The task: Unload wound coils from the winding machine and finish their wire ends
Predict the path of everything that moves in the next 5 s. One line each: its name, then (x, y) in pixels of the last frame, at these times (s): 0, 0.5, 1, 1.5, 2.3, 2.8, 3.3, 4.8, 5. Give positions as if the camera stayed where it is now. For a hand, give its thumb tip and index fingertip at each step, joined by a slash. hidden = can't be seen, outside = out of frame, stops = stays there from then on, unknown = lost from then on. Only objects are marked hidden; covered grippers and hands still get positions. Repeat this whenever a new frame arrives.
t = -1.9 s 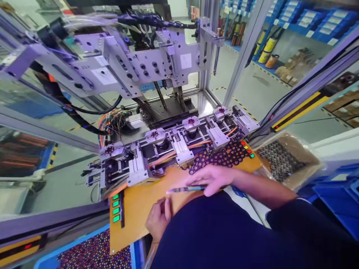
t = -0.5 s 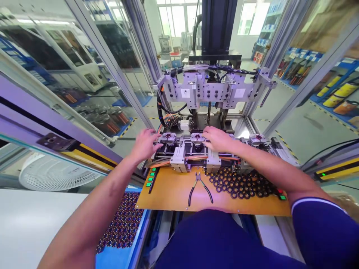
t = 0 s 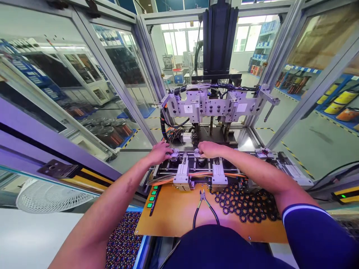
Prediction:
red wound coil: (171, 152) (172, 153) (172, 154) (173, 154) (186, 182) (185, 185) (184, 184) (175, 207) (175, 207)
red wound coil: (199, 151) (198, 149) (210, 172) (211, 181) (208, 183) (206, 184) (207, 179) (181, 205) (181, 205)
left hand: (171, 155)/(171, 151) (172, 157)/(171, 152) (174, 155)/(172, 155) (175, 154)/(172, 155) (186, 186)/(184, 185) (186, 194)/(180, 175) (183, 182)/(187, 183) (173, 209)/(172, 208) (198, 177)/(197, 173)
right hand: (197, 156)/(196, 152) (194, 151)/(196, 151) (211, 175)/(207, 176) (215, 182)/(214, 182) (210, 187)/(210, 183) (207, 190)/(206, 190) (210, 177)/(205, 177) (208, 208)/(208, 208) (254, 174)/(252, 173)

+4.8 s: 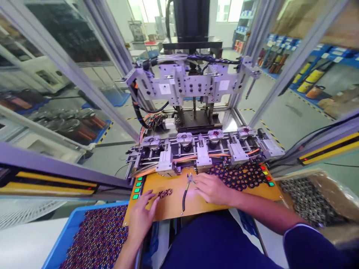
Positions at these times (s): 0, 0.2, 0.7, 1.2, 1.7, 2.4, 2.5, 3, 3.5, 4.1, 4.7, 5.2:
red wound coil: (215, 134) (215, 134) (218, 134) (223, 131) (209, 145) (189, 183) (181, 185) (169, 195) (159, 202) (167, 197) (161, 202) (161, 202)
red wound coil: (245, 131) (245, 131) (245, 131) (245, 132) (252, 128) (214, 176) (209, 181) (194, 188) (166, 199) (166, 201) stops
black unwound stator core: hidden hidden hidden hidden hidden hidden hidden hidden hidden (217, 188) (197, 197) (168, 213)
left hand: (159, 196)/(158, 195) (181, 162)/(179, 158) (216, 138)/(215, 134) (229, 132)/(223, 131) (208, 141)/(213, 147) (195, 188)/(186, 187) (185, 193)/(173, 193) (176, 200)/(155, 202) (161, 207)/(156, 206) (176, 196)/(170, 187) (166, 213)/(162, 197) (173, 215)/(169, 205)
right hand: (194, 189)/(195, 189) (236, 152)/(235, 152) (244, 133)/(244, 129) (242, 131)/(242, 129) (257, 127)/(245, 129) (214, 182)/(215, 181) (209, 185)/(209, 181) (193, 193)/(190, 182) (167, 205)/(165, 203) (217, 192)/(213, 190) (201, 199)/(198, 199) (174, 216)/(172, 215)

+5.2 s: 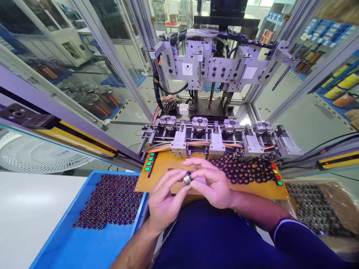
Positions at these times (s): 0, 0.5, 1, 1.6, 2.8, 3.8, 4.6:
black unwound stator core: (188, 179) (181, 146) (166, 117) (166, 118) hidden (168, 119) (168, 119)
black unwound stator core: hidden hidden hidden hidden hidden (219, 169) (197, 180)
left hand: (186, 186)/(186, 174) (178, 178)/(167, 163) (180, 172)/(176, 164) (180, 173)/(176, 164) (177, 127)/(171, 117) (192, 182)/(195, 176) (197, 186)/(198, 176)
right hand: (191, 183)/(189, 182) (182, 149)/(182, 152) (163, 120)/(165, 119) (167, 118)/(167, 121) (227, 157)/(219, 147) (217, 173)/(213, 176) (199, 184)/(196, 186)

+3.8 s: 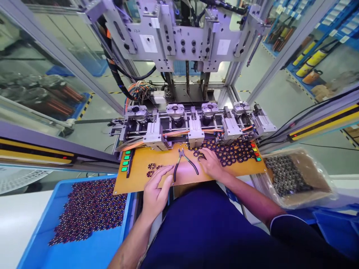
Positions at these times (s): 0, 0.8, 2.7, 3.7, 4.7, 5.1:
black unwound stator core: (201, 157) (173, 173) hidden (175, 108) stops
black unwound stator core: hidden hidden hidden (195, 155) (184, 167) (183, 165)
left hand: (171, 176)/(174, 168) (175, 179)/(173, 169) (154, 168)/(151, 162) (199, 157)/(196, 156) (179, 165)/(188, 162) (179, 162)/(188, 164)
right hand: (200, 161)/(197, 164) (174, 178)/(173, 179) unknown

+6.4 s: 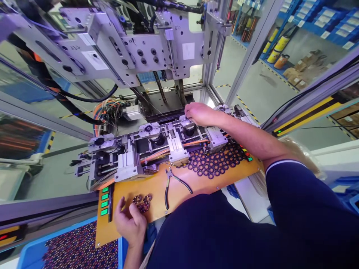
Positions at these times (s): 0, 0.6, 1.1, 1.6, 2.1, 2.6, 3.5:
black unwound stator core: hidden hidden hidden (198, 179) (196, 196) (184, 210) (180, 193)
left hand: (133, 203)/(121, 197) (130, 207)/(119, 200) (192, 186)/(192, 179) (204, 182)/(199, 181) (196, 199)/(190, 192) (180, 210)/(185, 197) (182, 196)/(188, 189)
right hand: (191, 117)/(189, 121) (199, 123)/(187, 121) (197, 124)/(188, 121) (220, 176)/(212, 172) (201, 202)/(193, 189) (188, 215)/(180, 211) (182, 199)/(179, 199)

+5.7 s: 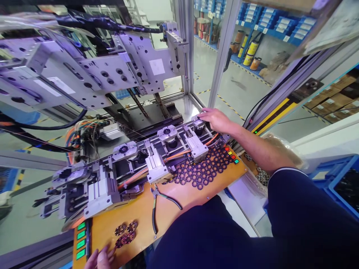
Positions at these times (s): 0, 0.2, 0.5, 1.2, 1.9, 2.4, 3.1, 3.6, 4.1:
red wound coil: (120, 242) (120, 242) (120, 242) (116, 249) outside outside outside outside outside
right hand: (209, 121)/(197, 120) (209, 122)/(197, 121) (225, 131)/(216, 125) (236, 156)/(237, 157) (235, 152)/(237, 160) unknown

